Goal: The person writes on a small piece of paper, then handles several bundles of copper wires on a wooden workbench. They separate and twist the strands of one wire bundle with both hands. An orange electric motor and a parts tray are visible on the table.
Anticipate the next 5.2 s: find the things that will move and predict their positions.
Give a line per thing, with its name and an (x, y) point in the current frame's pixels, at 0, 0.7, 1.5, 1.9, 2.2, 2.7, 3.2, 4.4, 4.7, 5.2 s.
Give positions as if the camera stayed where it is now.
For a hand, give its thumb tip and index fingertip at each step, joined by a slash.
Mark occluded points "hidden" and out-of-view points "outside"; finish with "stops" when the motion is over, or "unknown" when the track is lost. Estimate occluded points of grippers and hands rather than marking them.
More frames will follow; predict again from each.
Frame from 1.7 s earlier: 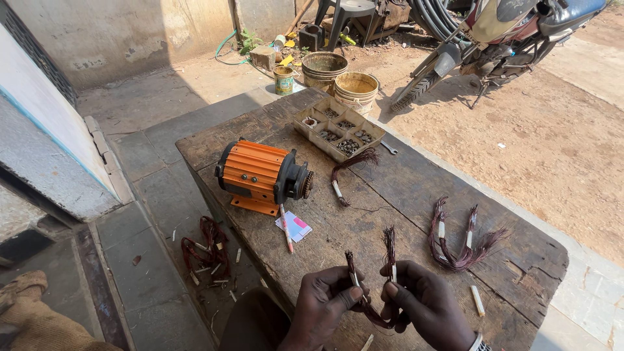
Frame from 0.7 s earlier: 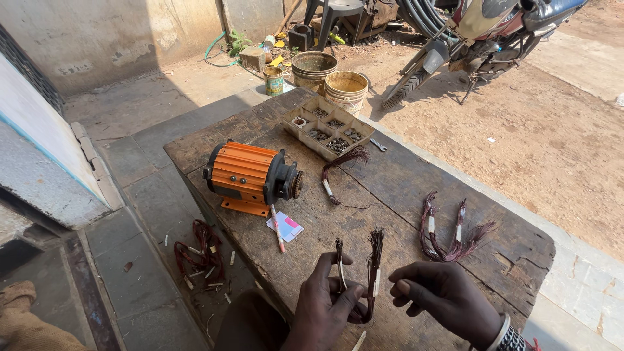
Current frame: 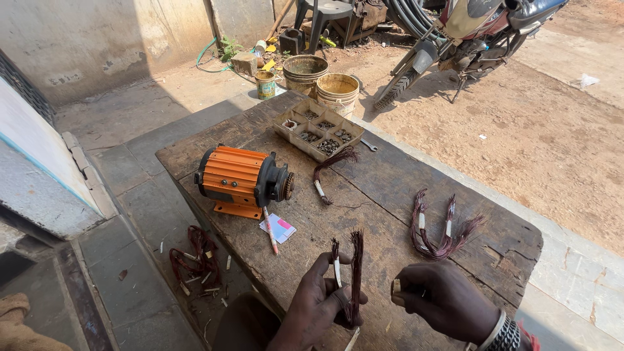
copper wire bundle: (355, 294) (385, 317) (378, 294) (364, 293) (357, 285) (349, 272) (319, 271) (336, 253) (329, 251) (330, 250)
white insulating paper sleeve: (397, 288) (394, 339) stops
left hand: (350, 286)/(348, 261) (378, 298)/(367, 267) (375, 312)/(375, 309) (362, 308)/(356, 308) (355, 295)/(346, 297) (351, 274)/(349, 269) (339, 252)/(336, 244) (345, 257)/(339, 248) (340, 253)/(332, 245) (338, 251)/(330, 243)
right hand: (398, 299)/(413, 299) (401, 291)/(394, 291) (380, 286)/(370, 280) (378, 287)/(367, 275) (374, 278)/(366, 278) (361, 271)/(354, 254) (328, 267)/(319, 253) (362, 244)/(359, 240) stops

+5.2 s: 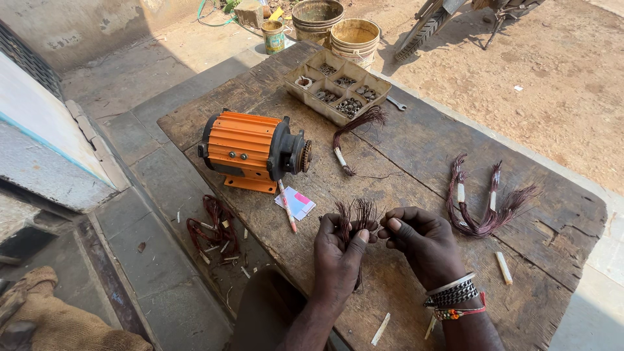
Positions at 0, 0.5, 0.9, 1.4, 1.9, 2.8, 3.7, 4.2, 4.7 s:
left hand: (365, 232)/(355, 222) (371, 233)/(357, 222) (369, 232)/(357, 220) (367, 230)/(355, 221) (370, 232)/(357, 222) (363, 228)/(352, 219) (362, 226)/(352, 220) (356, 222)/(351, 219) (356, 222)/(350, 217)
right hand: (397, 222)/(391, 215) (387, 224)/(387, 215) (388, 222)/(383, 219) (388, 222)/(380, 212) (385, 219)/(379, 221) (386, 225)/(382, 219) (398, 212)/(388, 223) (371, 237)/(368, 221) (372, 237)/(378, 233)

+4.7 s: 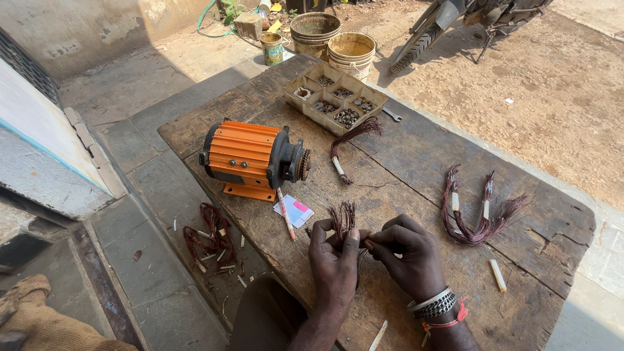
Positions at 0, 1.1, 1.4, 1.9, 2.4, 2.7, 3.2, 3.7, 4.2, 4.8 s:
left hand: (353, 229)/(348, 224) (359, 233)/(350, 228) (359, 235)/(349, 228) (369, 242)/(355, 229) stops
right hand: (369, 244)/(375, 241) (368, 251)/(369, 243) (388, 242)/(389, 226) (380, 237)/(376, 238) (381, 234)/(378, 237) (383, 234)/(377, 236) (382, 240)/(382, 235) (376, 239)/(374, 238) (381, 241)/(381, 234) (381, 234)/(379, 238)

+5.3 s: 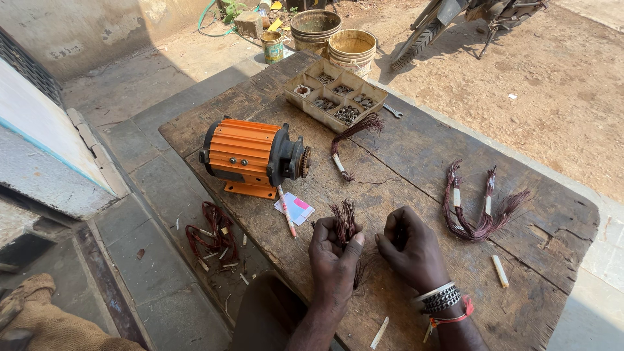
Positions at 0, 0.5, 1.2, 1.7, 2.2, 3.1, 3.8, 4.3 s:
right hand: (377, 237)/(387, 229) (376, 275)/(372, 273) (371, 232)/(366, 230) (375, 229)/(370, 227) (376, 229)/(373, 232) (384, 231)/(378, 237) (375, 239)/(377, 218) (377, 227)/(373, 225)

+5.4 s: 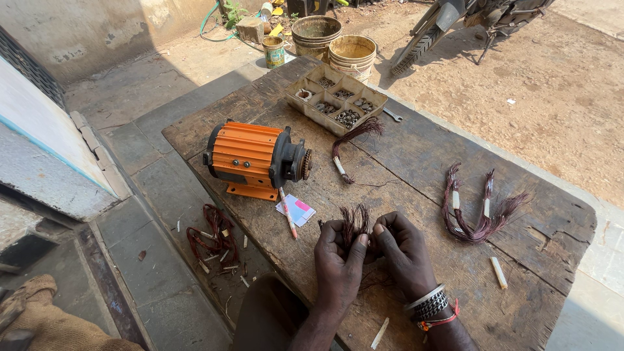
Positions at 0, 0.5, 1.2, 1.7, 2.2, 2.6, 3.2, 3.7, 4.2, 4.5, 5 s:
right hand: (378, 228)/(375, 231) (374, 229)/(371, 233) (377, 229)/(374, 227) (378, 228)/(376, 232) (377, 233)/(375, 228) (375, 230)/(371, 231) (377, 236)/(379, 229) (371, 241)/(378, 240) (384, 251)/(377, 239) (375, 238)/(374, 232) (376, 230)/(376, 234)

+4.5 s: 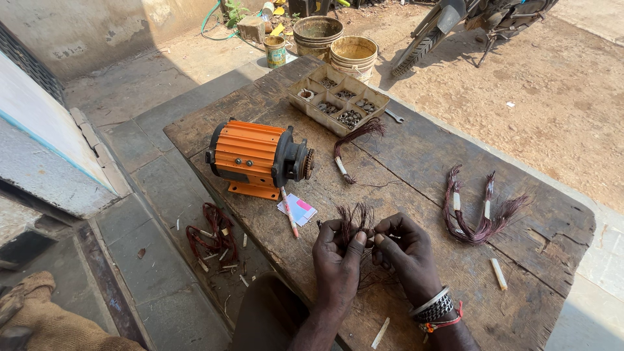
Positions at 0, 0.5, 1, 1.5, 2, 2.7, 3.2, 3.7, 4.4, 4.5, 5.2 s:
right hand: (379, 238)/(377, 232) (380, 230)/(379, 234) (382, 233)/(380, 235) (379, 231)/(381, 209) (383, 226)/(383, 221) (383, 234)/(385, 224) (385, 233)/(388, 227) (383, 233)/(383, 237) (378, 236)/(378, 235) stops

